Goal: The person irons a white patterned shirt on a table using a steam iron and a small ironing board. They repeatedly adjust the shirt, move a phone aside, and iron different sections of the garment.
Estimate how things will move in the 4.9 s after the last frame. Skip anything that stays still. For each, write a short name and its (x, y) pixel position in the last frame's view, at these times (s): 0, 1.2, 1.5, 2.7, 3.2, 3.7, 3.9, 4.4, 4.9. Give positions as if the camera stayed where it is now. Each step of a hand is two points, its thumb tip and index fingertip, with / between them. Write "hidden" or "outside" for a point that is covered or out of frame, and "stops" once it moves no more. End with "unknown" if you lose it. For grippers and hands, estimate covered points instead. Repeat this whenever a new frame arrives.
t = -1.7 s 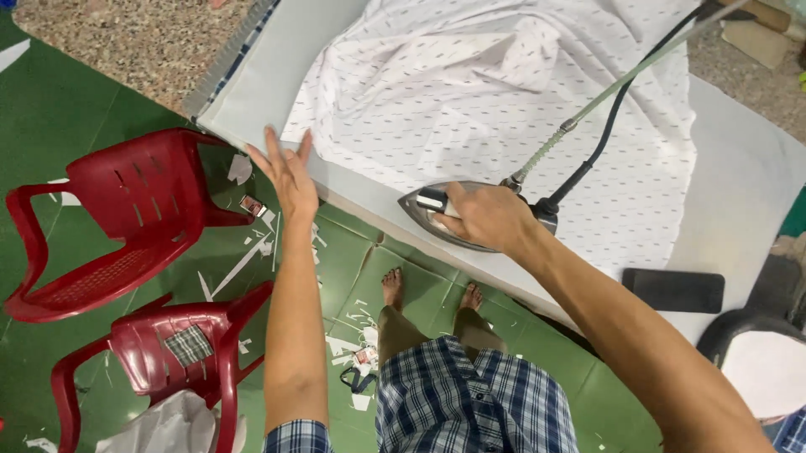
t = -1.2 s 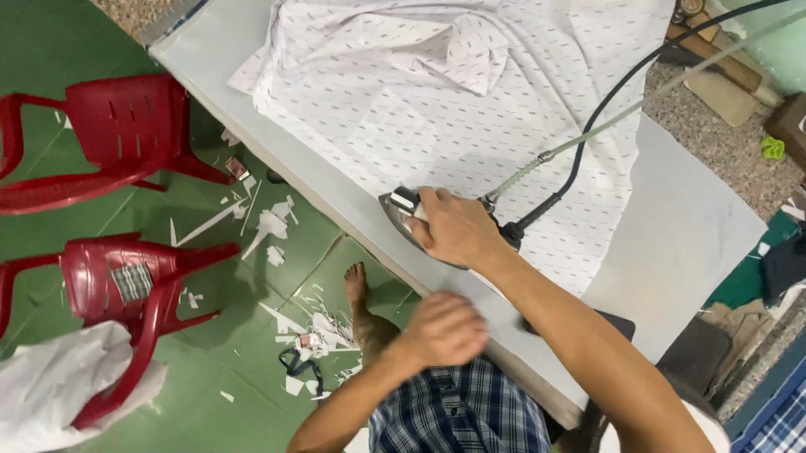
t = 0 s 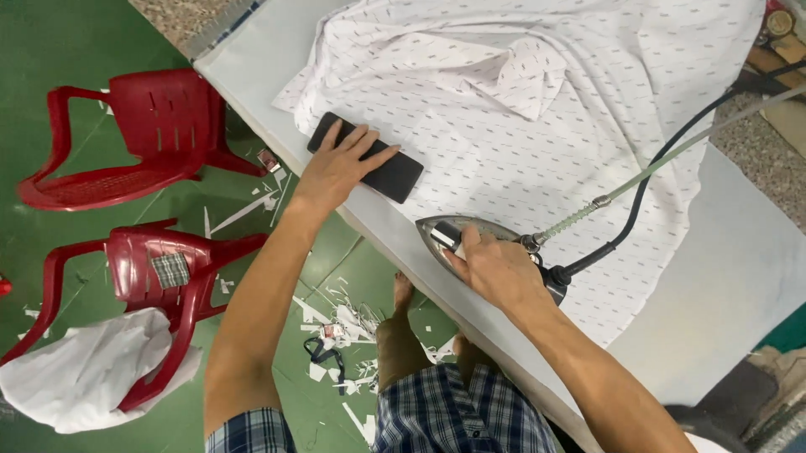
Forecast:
steam iron: (485, 255) (613, 369) (605, 372) (462, 132) (622, 244) (677, 292) (659, 290) (472, 196) (396, 139)
black rectangular block: (365, 157) (470, 241) (463, 237) (378, 173) (484, 157) (489, 157) (466, 153) (348, 135) (348, 114)
left hand: (351, 180)/(395, 151) (454, 277)/(508, 248) (452, 266)/(497, 238) (397, 188)/(393, 156) (496, 183)/(514, 149) (505, 185)/(524, 153) (483, 179)/(500, 149) (367, 152)/(366, 118) (346, 119)/(357, 92)
right hand: (449, 259)/(474, 250) (580, 362)/(599, 355) (576, 364)/(594, 349) (434, 113)/(458, 120) (623, 208)/(626, 232) (691, 258)/(686, 283) (668, 260)/(673, 273) (461, 170)/(480, 165) (395, 105)/(408, 134)

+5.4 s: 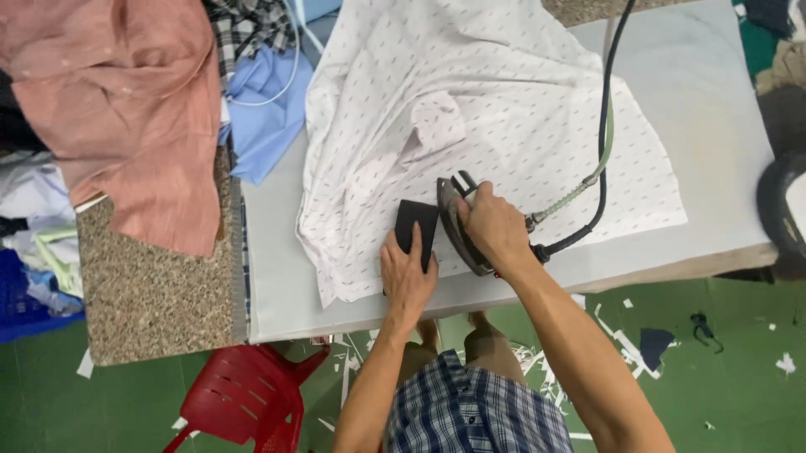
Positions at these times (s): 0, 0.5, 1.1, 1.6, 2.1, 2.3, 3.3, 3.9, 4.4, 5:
steam iron: (479, 226) (524, 197) (656, 140) (734, 128) (719, 139) (709, 137) (537, 249) (514, 268) (536, 229) (541, 154)
black rectangular block: (412, 243) (432, 208) (439, 209) (648, 196) (626, 213) (496, 233) (385, 251) (390, 246) (392, 257) (438, 247)
left hand: (430, 251)/(415, 223) (450, 217)/(438, 191) (457, 218)/(438, 189) (658, 210)/(655, 174) (636, 228)/(636, 192) (520, 235)/(499, 207) (405, 249)/(389, 231) (413, 250)/(385, 229) (418, 253)/(388, 236) (462, 241)/(431, 228)
right hand: (456, 202)/(479, 208) (515, 164)/(534, 175) (660, 100)/(678, 113) (750, 139)/(772, 104) (734, 127)/(746, 113) (714, 118)/(712, 104) (517, 272)/(526, 247) (488, 289)/(508, 269) (527, 265)/(521, 236) (537, 180)/(529, 154)

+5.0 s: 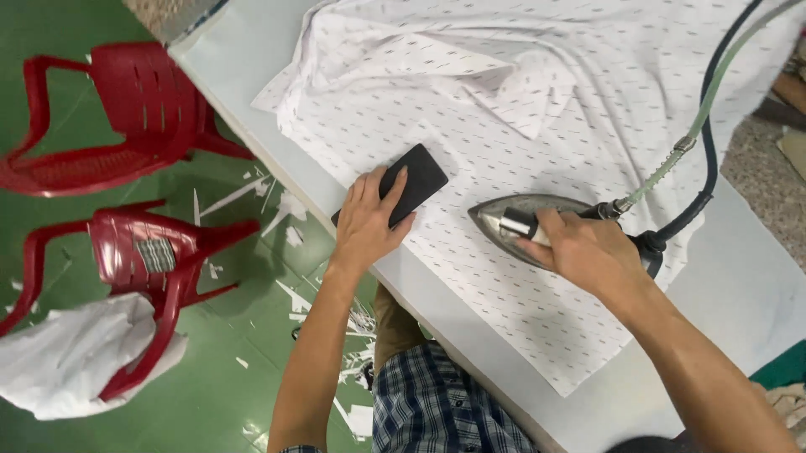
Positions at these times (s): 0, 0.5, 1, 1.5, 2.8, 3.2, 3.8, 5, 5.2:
steam iron: (554, 234) (587, 325) (630, 385) (727, 353) (728, 362) stops
black rectangular block: (392, 191) (491, 222) (496, 244) (616, 402) (607, 420) stops
white patterned shirt: (529, 126) (529, 126) (529, 126) (529, 126) (529, 126) (529, 126) (528, 161) (547, 157) (542, 159)
oval black and white pressing pad: (661, 445) (661, 445) (661, 445) (661, 445) outside outside (368, 370) (363, 226) (352, 227)
left hand: (415, 212)/(407, 172) (499, 248)/(505, 204) (500, 267)/(519, 226) (615, 436)/(638, 378) (543, 381)/(568, 362) (384, 230)/(393, 218) (302, 82)/(288, 91) (335, 110)/(345, 107) (339, 135)/(348, 99)
right hand: (523, 246)/(547, 223) (617, 313)/(622, 334) (699, 392)/(682, 408) (785, 367)/(796, 366) outside outside (359, 361)/(410, 358) (441, 247)/(427, 246) (422, 231)/(426, 239)

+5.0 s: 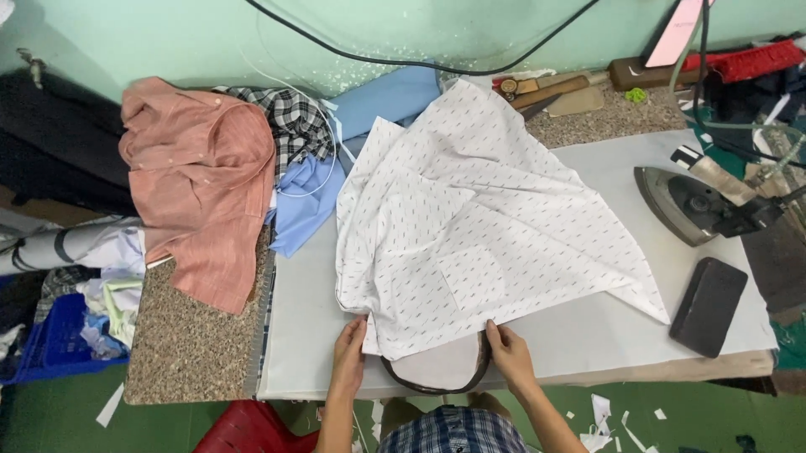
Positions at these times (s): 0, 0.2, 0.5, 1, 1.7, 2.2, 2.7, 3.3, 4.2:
white patterned shirt: (479, 226) (478, 230) (476, 235) (480, 246) (445, 145) (470, 233) (474, 244) (464, 233) (464, 233)
oval black and white pressing pad: (436, 340) (432, 345) (404, 365) stops
left hand: (365, 323)/(367, 318) (380, 332)/(364, 313) (358, 337)/(361, 326) (311, 333)/(332, 314) (301, 212)/(309, 208) (356, 318)/(361, 316) (368, 345)/(371, 338) (379, 327)/(364, 302) (508, 342)/(491, 286)
right hand: (487, 323)/(483, 334) (470, 328)/(478, 332) (489, 311)/(484, 323) (524, 335)/(528, 336) (538, 220)/(542, 229) (536, 343)/(538, 349) (548, 384)/(546, 390) (491, 351)/(511, 333) (646, 256)/(665, 237)

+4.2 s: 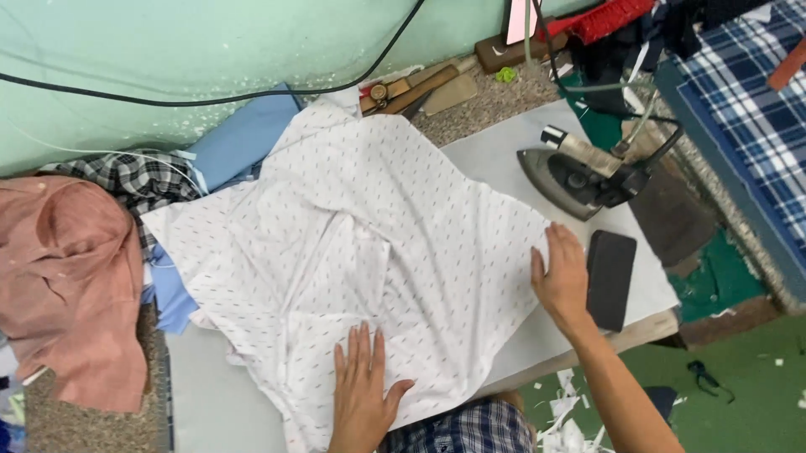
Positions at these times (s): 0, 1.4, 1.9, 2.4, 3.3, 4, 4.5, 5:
steam iron: (579, 179) (566, 189) (342, 396) (326, 394) (341, 390) (402, 435) (347, 349) (346, 353)
left hand: (415, 378)/(381, 328) outside (260, 414)/(256, 406) (273, 411)/(271, 402) (375, 450)/outside outside (395, 400)/(345, 387) (387, 409)/(339, 400)
right hand: (533, 251)/(546, 229) (554, 175)/(574, 167) (310, 393)/(337, 364) (297, 393)/(332, 373) (303, 386)/(336, 371) (369, 434)/(396, 408) (308, 346)/(338, 324) (308, 344)/(343, 328)

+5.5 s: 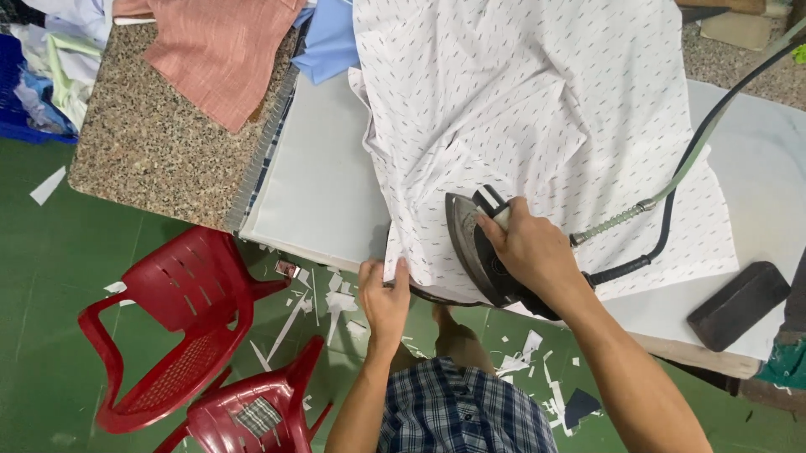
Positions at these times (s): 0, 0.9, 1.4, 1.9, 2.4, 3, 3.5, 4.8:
steam iron: (495, 249) (453, 251) (512, 311) (520, 223) (503, 232) (612, 326) (770, 418) outside
black rectangular block: (738, 306) (738, 306) (738, 306) (738, 306) (738, 306) (738, 306) (758, 307) outside
white patterned shirt: (535, 132) (526, 136) (531, 135) (558, 138) stops
left hand: (405, 261)/(397, 274) (403, 260)/(393, 258) (402, 270)/(383, 254) (514, 283)/(466, 257) (494, 302)/(453, 272) (523, 336)/(492, 299) (743, 333)/(764, 323) (409, 228)/(365, 219)
right hand: (480, 219)/(511, 217) (439, 228)/(472, 232) (502, 305)/(523, 295) (495, 223)/(513, 202) (478, 221)/(501, 205) (591, 330)/(596, 301) (757, 403)/(762, 394) (756, 213)/(782, 203)

